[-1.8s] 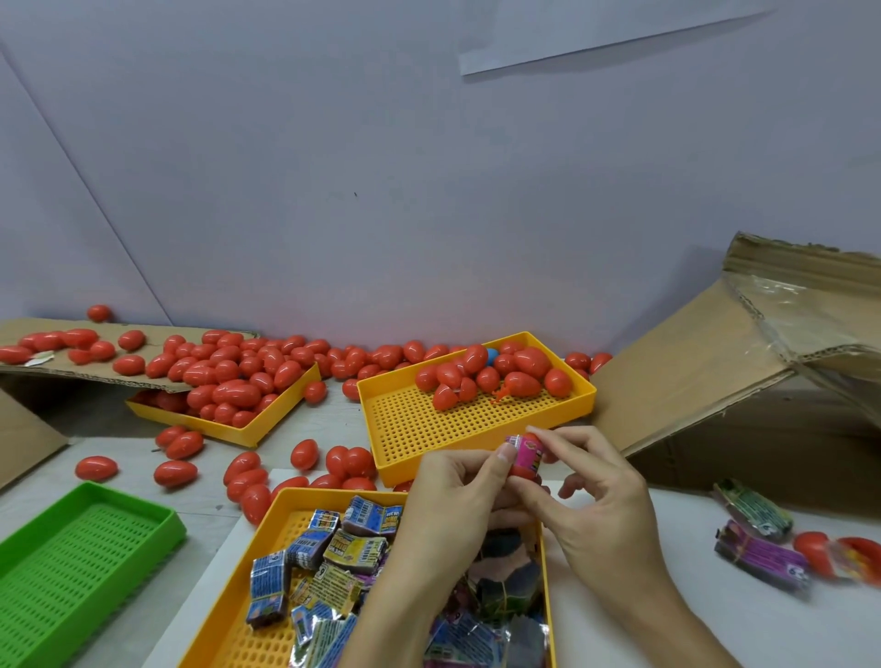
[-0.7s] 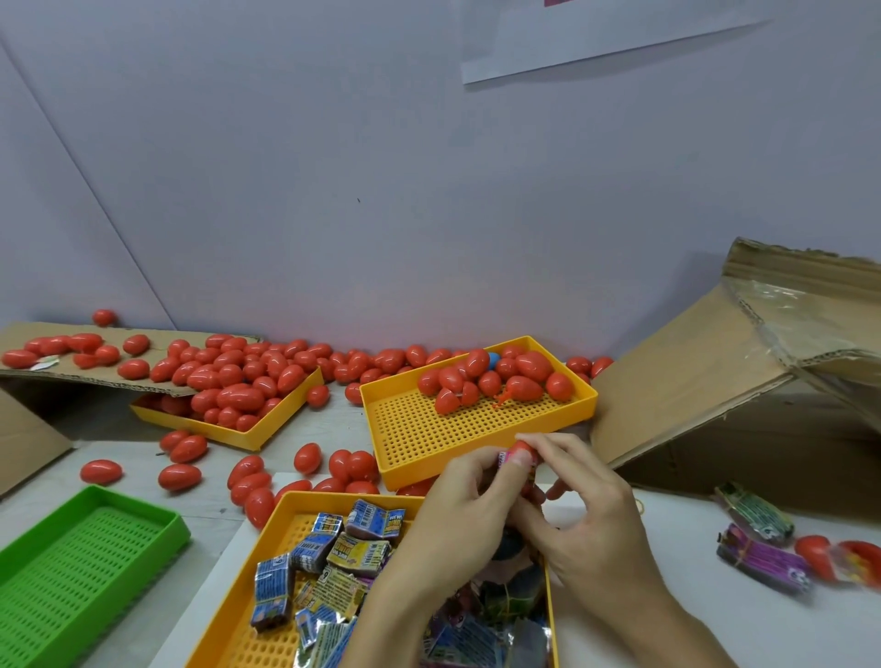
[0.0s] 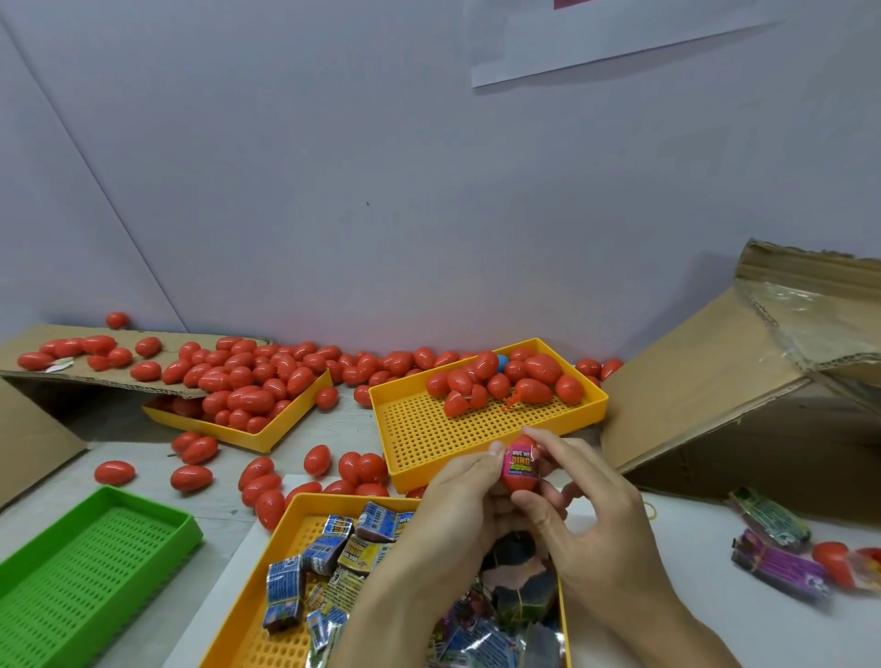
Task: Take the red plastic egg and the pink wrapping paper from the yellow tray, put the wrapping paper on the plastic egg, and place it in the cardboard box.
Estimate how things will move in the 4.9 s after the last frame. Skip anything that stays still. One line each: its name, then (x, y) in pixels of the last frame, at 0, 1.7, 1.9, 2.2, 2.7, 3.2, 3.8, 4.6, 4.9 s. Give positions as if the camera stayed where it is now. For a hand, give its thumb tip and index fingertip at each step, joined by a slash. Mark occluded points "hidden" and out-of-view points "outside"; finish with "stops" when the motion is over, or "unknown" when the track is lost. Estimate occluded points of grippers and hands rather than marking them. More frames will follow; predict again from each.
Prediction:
red plastic egg: (520, 467) outside hidden hidden hidden hidden hidden hidden hidden
pink wrapper sleeve: hidden hidden hidden hidden hidden (459, 536) (556, 436) (581, 445) (584, 443)
left hand: (500, 437)/(547, 468) (782, 276)/(809, 297) (579, 373)/(603, 399) (515, 469)/(511, 504) (449, 512)/(440, 525) (454, 516)/(454, 526) (541, 413)/(546, 421) (534, 383)/(533, 366) (547, 360)/(530, 346)

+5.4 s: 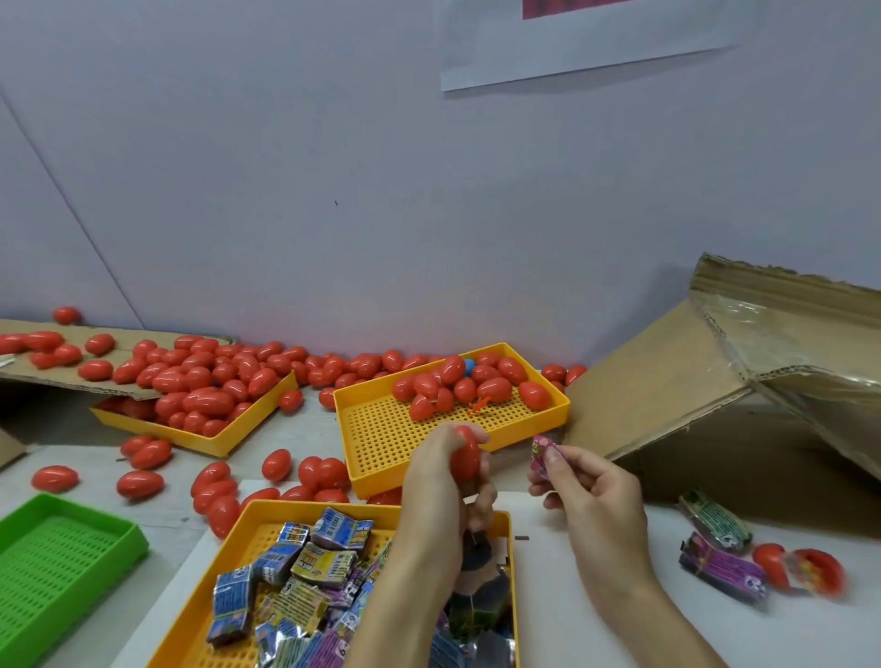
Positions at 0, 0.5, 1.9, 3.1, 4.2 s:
red plastic egg: (464, 456) (487, 468) (497, 467) (485, 457) (493, 450)
pink wrapper sleeve: (541, 456) (532, 460) (523, 466) (535, 458) (537, 436)
left hand: (466, 438)/(488, 442) (525, 454)/(528, 460) (509, 457)/(503, 463) (512, 454)/(500, 446) (497, 438)/(504, 431)
right hand: (547, 450)/(533, 452) (541, 457)/(520, 448) (547, 450)/(519, 474) (548, 451)/(525, 453) (546, 447)/(533, 439)

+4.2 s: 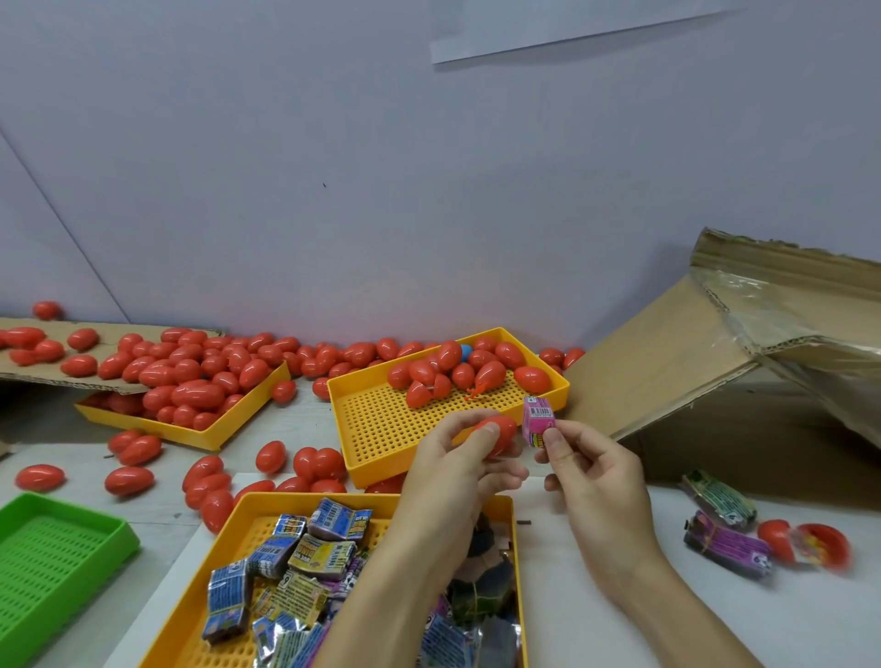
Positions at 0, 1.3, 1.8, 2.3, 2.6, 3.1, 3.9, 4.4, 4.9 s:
red plastic egg: (493, 434) (507, 443) (510, 444) stops
pink wrapper sleeve: (538, 419) (528, 434) (532, 430) (536, 432) (542, 435) (538, 432) stops
left hand: (497, 421)/(504, 415) (528, 441)/(516, 424) (535, 441)/(520, 424) (542, 451)/(526, 425) (542, 455)/(530, 428) (544, 457)/(532, 430) (532, 442)/(521, 422) (537, 448)/(522, 424) (541, 450)/(525, 427)
right hand: (547, 429)/(533, 422) (536, 446)/(529, 412) (538, 441)/(533, 408) (539, 440)/(529, 411) (542, 439)/(529, 421) (540, 438)/(524, 421) (541, 445)/(538, 407) stops

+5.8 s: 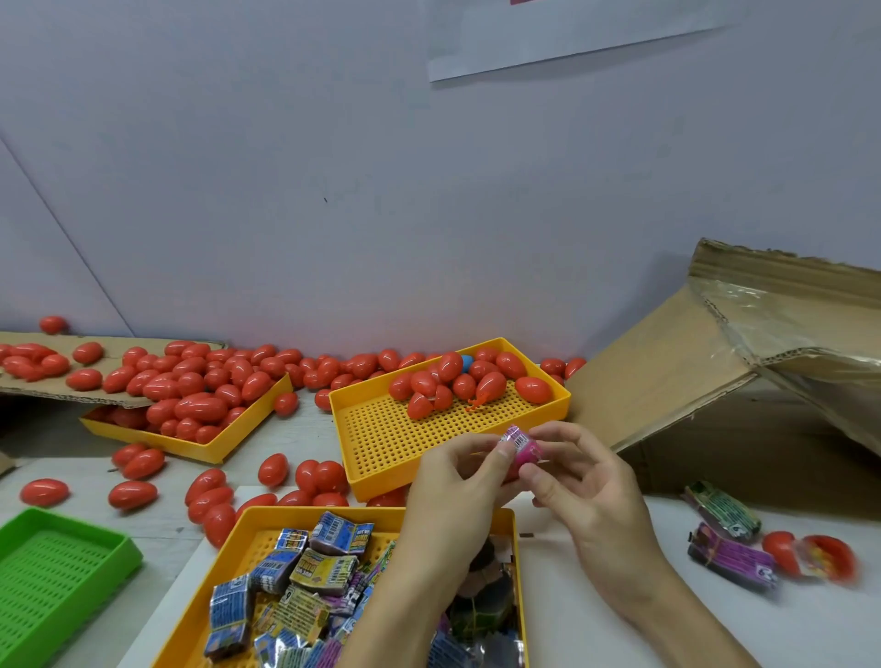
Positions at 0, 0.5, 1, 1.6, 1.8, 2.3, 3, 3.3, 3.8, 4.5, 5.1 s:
pink wrapper sleeve: (520, 448) (505, 446) (511, 443) (521, 443) (512, 446) (518, 444) (529, 452) (515, 447) (521, 446) (506, 449) (502, 456)
left hand: (517, 440)/(527, 439) (524, 434)/(534, 442) (537, 435)/(547, 462) (540, 445)/(546, 460) (520, 434)/(543, 455) (503, 420)/(536, 456) (519, 430)/(547, 436) (536, 441)/(551, 452) (537, 447)/(550, 438) (530, 437)/(539, 464) (526, 440)/(523, 490)
right hand: (521, 473)/(526, 434) (491, 486)/(508, 440) (497, 476)/(510, 432) (500, 473)/(521, 428) (501, 475)/(507, 433) (506, 472)/(513, 425) (502, 479)/(513, 432) (503, 479)/(521, 427) (512, 475)/(522, 422) (505, 481)/(516, 423) (508, 485)/(506, 430)

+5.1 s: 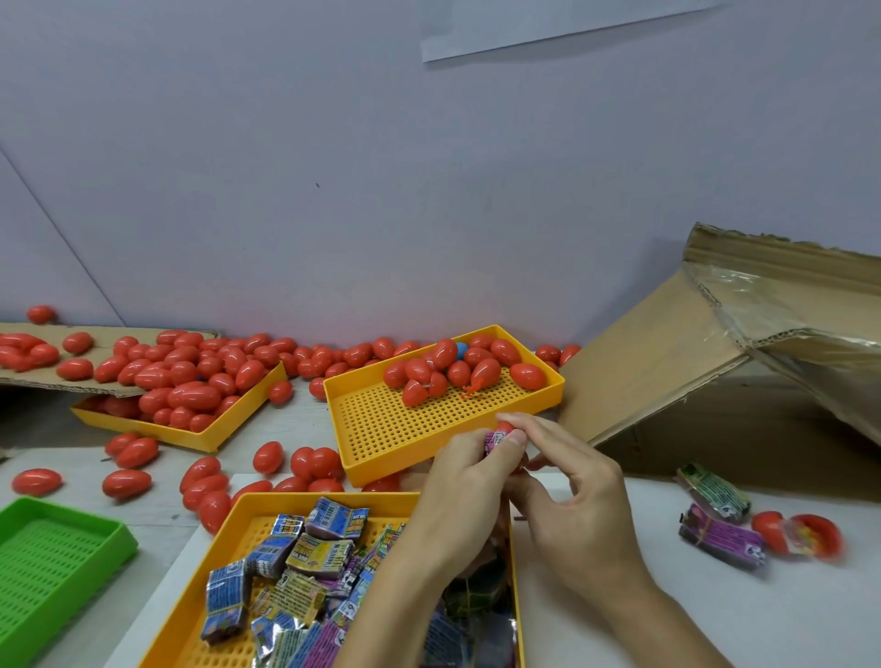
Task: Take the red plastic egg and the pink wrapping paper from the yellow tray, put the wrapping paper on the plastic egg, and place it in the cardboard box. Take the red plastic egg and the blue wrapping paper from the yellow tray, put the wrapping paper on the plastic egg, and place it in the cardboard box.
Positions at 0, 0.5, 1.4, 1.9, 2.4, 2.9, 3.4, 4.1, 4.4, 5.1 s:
red plastic egg: (505, 439) (516, 437) (519, 441) (520, 439) (477, 409) hidden hidden hidden hidden hidden
pink wrapper sleeve: (497, 441) (516, 437) (523, 446) (521, 440) (474, 406) hidden hidden hidden hidden hidden
red plastic egg: (527, 376) (527, 376) (527, 376) (527, 376) (527, 376) (527, 376) (527, 376) (527, 376) (537, 370) (489, 449)
left hand: (521, 424)/(517, 474) (494, 422)/(524, 436) (520, 422)/(534, 434) (514, 415)/(528, 427) (503, 406)/(481, 401) unknown
right hand: (502, 469)/(501, 415) (504, 462)/(510, 405) (516, 460)/(504, 410) (524, 456)/(507, 405) (518, 438)/(529, 382) unknown

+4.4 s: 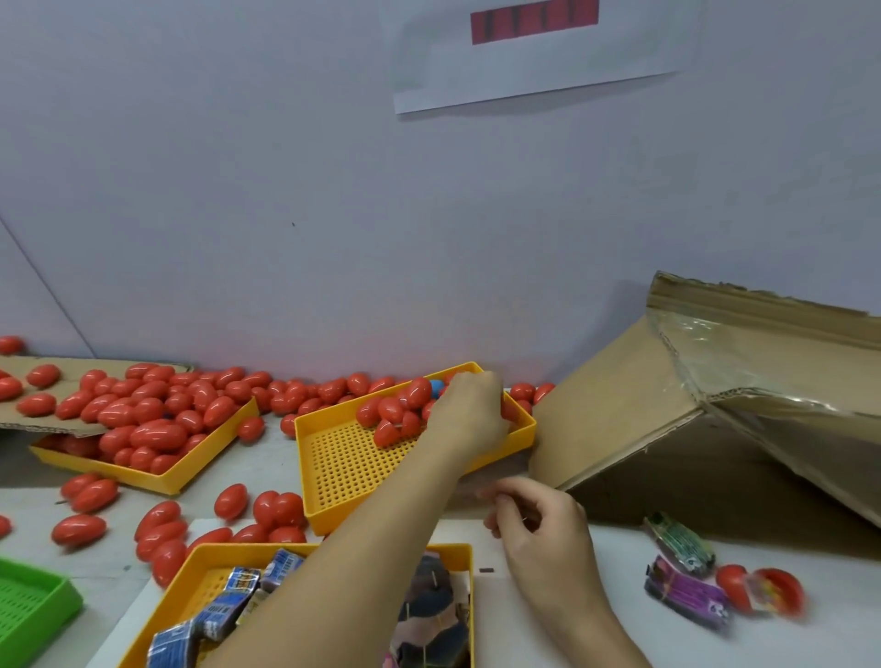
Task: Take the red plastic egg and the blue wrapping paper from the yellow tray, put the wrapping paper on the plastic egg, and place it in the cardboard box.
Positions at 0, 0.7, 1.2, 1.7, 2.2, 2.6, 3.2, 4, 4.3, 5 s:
red plastic egg: (508, 410) (452, 500) (362, 468) (278, 498) (298, 494) (295, 492) (335, 493) (346, 495) (350, 500) (379, 528)
blue wrapper sleeve: hidden hidden hidden hidden hidden (362, 557) (356, 605) (358, 601) (359, 604) (428, 522)
left hand: (501, 414)/(491, 401) (477, 503)/(457, 485) (390, 454)/(379, 454) (297, 467)/(303, 464) (315, 459)/(321, 464) (312, 450)/(319, 455) (353, 457)/(363, 462) (361, 458)/(374, 469) (368, 455)/(381, 474) (447, 533)/(429, 544)
right hand: (495, 493)/(470, 505) (472, 501)/(461, 476) (498, 484)/(475, 488) (459, 517)/(439, 521) (285, 662)/(337, 618) (352, 545)/(355, 562) (349, 616)/(361, 603) (359, 616)/(362, 610) (354, 614)/(364, 605) (436, 517)/(423, 511)

